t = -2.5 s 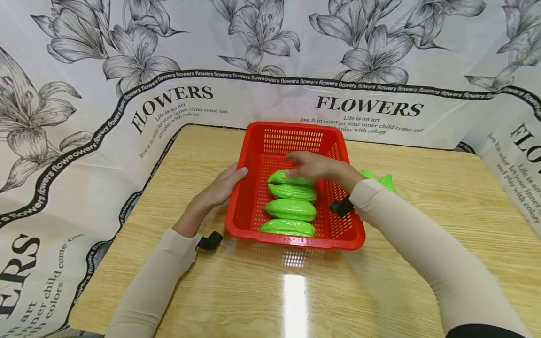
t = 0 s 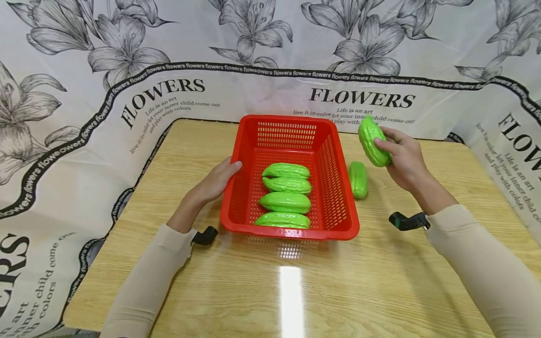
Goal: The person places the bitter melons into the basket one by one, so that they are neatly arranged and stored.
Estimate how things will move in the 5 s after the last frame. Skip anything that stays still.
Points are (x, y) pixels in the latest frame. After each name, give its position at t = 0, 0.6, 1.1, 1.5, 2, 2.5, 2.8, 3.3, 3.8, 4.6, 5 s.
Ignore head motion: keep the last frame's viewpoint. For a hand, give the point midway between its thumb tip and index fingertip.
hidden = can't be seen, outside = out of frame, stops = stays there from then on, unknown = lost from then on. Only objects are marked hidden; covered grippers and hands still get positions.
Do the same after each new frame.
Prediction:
green bitter melon: (374, 142) (305, 125) (291, 147) (285, 154) (285, 158) stops
green bitter melon: (358, 179) (358, 179) (358, 179) (358, 179) (358, 179) (358, 179) (358, 179) (358, 179) (360, 178) (371, 175) (375, 165)
right hand: (380, 133) (309, 120) (295, 143) (289, 152) (291, 155) (293, 148) (306, 122) (367, 129) (364, 164) (370, 175) (377, 159)

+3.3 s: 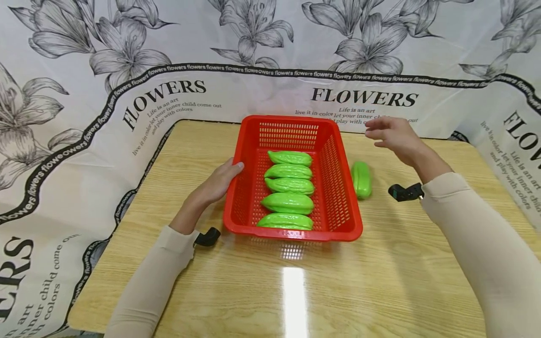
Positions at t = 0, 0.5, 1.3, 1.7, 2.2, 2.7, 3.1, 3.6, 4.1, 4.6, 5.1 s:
green bitter melon: (362, 179) (362, 180) (371, 177) (375, 167) (369, 122) (346, 101) (318, 107) (298, 124) (295, 137) (290, 140) (288, 142)
right hand: (370, 129) (366, 164) (373, 175) (380, 159) (369, 121) (345, 101) (319, 109) (304, 125) (300, 137) (297, 141) (292, 141)

